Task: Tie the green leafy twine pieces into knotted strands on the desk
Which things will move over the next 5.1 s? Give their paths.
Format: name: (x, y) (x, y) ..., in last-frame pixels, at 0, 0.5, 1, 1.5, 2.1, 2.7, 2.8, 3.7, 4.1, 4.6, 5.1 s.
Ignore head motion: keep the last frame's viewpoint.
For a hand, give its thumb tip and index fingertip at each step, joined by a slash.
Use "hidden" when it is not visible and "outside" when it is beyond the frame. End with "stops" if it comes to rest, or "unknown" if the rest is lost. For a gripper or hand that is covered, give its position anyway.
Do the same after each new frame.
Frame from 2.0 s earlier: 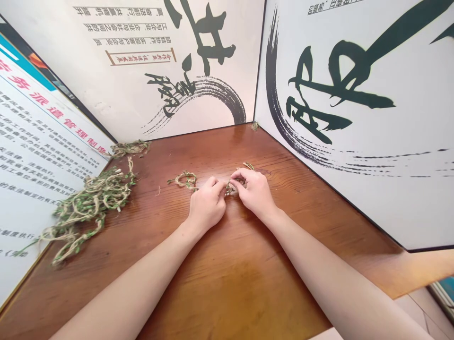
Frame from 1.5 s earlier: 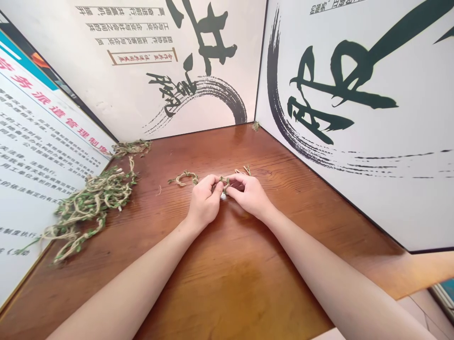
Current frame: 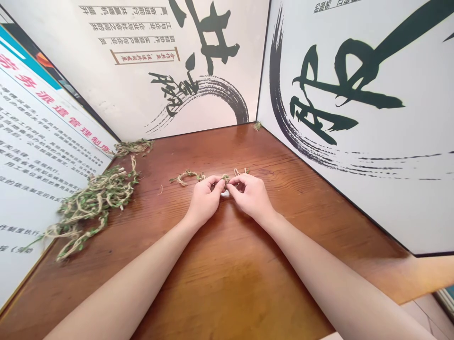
green leafy twine strand: (226, 178) (228, 184) (226, 183) (226, 182) (227, 179) (222, 179) (222, 179) (228, 184) (226, 184) (227, 185) (234, 182)
left hand: (226, 181)/(227, 187) (223, 185)/(224, 190) (221, 186)/(222, 188) (219, 185)/(220, 189) (218, 184)/(218, 189) (216, 182)/(218, 192) (216, 182)/(218, 192) (233, 188)/(225, 197) (234, 186)/(223, 198) stops
right hand: (229, 186)/(227, 188) (232, 184)/(235, 188) (232, 185)/(233, 176) (240, 179)/(242, 171) (253, 169)/(255, 159) unknown

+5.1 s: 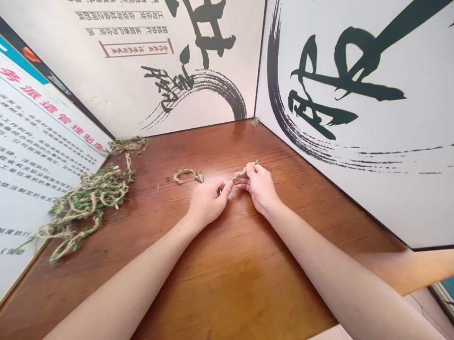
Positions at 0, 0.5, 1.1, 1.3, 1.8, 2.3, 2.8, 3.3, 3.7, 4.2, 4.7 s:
green leafy twine strand: (231, 179) (233, 181) (231, 180) (228, 182) (227, 181) (225, 176) (225, 176) (217, 176) (220, 179) (222, 182) (225, 183)
left hand: (231, 184)/(220, 199) (231, 185)/(217, 199) (228, 184)/(219, 197) (231, 186)/(226, 178) (227, 186)/(230, 178) (214, 185)/(225, 176) (217, 178)/(219, 176) (210, 171)/(212, 183) (218, 174)/(217, 183) (220, 181)/(226, 182) (226, 188)/(229, 193)
right hand: (247, 164)/(245, 170) (250, 162)/(247, 169) (249, 162)/(247, 170) (246, 163)/(246, 171) (229, 171)/(228, 178) (236, 181)/(232, 163) (231, 179)/(227, 169) (227, 185)/(222, 185) (228, 189)/(220, 188) (229, 187)/(220, 187) (233, 185)/(231, 182)

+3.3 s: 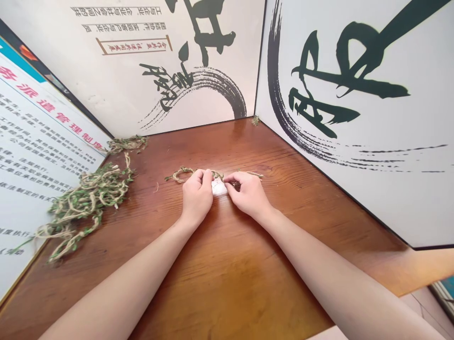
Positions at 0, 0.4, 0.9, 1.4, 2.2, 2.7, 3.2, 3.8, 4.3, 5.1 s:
green leafy twine strand: (217, 175) (220, 178) (223, 181) (225, 183) (224, 181) (225, 180) (223, 182) (223, 180) (222, 179) (226, 183)
left hand: (210, 170)/(212, 183) (218, 173)/(217, 182) (221, 180)/(226, 181) (227, 187)/(229, 192) (224, 178)/(220, 191) (224, 180)/(223, 185) (221, 179)/(222, 185) (221, 177)/(220, 188) (221, 176)/(220, 187) (221, 182)/(220, 184)
right hand: (228, 184)/(222, 184) (228, 188)/(220, 187) (230, 186)/(220, 186) (233, 184)/(231, 181) (225, 181)/(224, 187) (227, 180)/(223, 181) (225, 182)/(225, 184) (227, 181)/(228, 180) (225, 182)/(222, 182) (228, 181)/(231, 191)

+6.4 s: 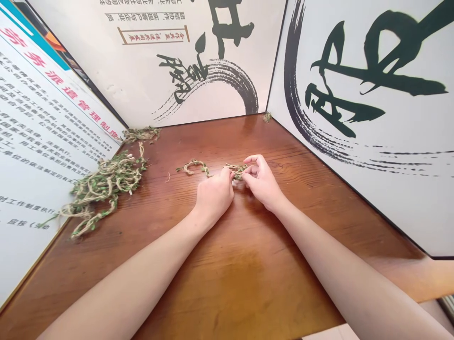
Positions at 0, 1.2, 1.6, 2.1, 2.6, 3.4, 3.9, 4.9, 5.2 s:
green leafy twine strand: (233, 171) (236, 174) (234, 170) (231, 169) (237, 167) (242, 174) (242, 175) (232, 176) (235, 172)
left hand: (231, 176)/(227, 179) (230, 175)/(228, 180) (226, 171)/(225, 182) (223, 171)/(222, 183) (235, 173)/(232, 185) (240, 180)/(235, 190) (240, 180)/(232, 191) (236, 177)/(234, 171) (235, 181)/(238, 160)

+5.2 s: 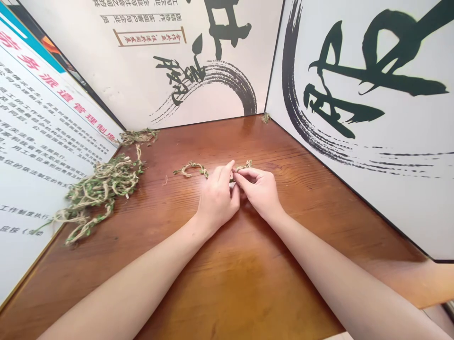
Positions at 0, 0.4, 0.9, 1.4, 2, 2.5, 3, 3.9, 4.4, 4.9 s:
green leafy twine strand: (233, 175) (234, 171) (229, 172) (221, 169) (225, 170) (230, 168) (227, 165) (224, 169) (222, 171) (237, 174)
left hand: (233, 184)/(235, 163) (231, 175)/(236, 175) (223, 169)/(227, 175) (211, 164)/(216, 167) (230, 176)/(234, 179) (235, 175)/(236, 184) (227, 171)/(231, 175) (227, 178)/(231, 177) (227, 182)/(231, 182) (233, 178)/(235, 181)
right hand: (234, 175)/(231, 177) (243, 172)/(242, 173) (233, 179)/(231, 167) (228, 184)/(226, 186) (234, 177)/(228, 174) (237, 177)/(236, 176) (233, 177)/(232, 181) (235, 174)/(234, 171) (237, 172)/(238, 176) (240, 183)/(240, 177)

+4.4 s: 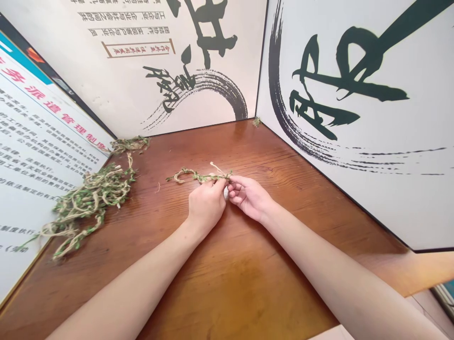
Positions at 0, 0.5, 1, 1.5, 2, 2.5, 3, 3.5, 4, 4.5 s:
green leafy twine strand: (214, 177) (229, 179) (227, 177) (218, 174) (222, 173) (230, 175) (233, 177) (233, 179) (234, 182) (234, 182)
left hand: (219, 187)/(224, 187) (225, 183)/(227, 185) (221, 180)/(223, 185) (215, 175)/(218, 182) (218, 177)/(220, 177) (227, 182)/(229, 184) (230, 183)/(232, 186) (231, 185)/(232, 190) (231, 187)/(231, 194) (231, 189)/(230, 195)
right hand: (228, 177)/(230, 181) (231, 187)/(231, 182) (234, 185)/(233, 182) (251, 182)/(246, 169) (225, 183)/(221, 194) (233, 171)/(231, 174) (243, 166)/(242, 171) (247, 163)/(246, 169) (250, 162)/(249, 166) (253, 162)/(252, 166)

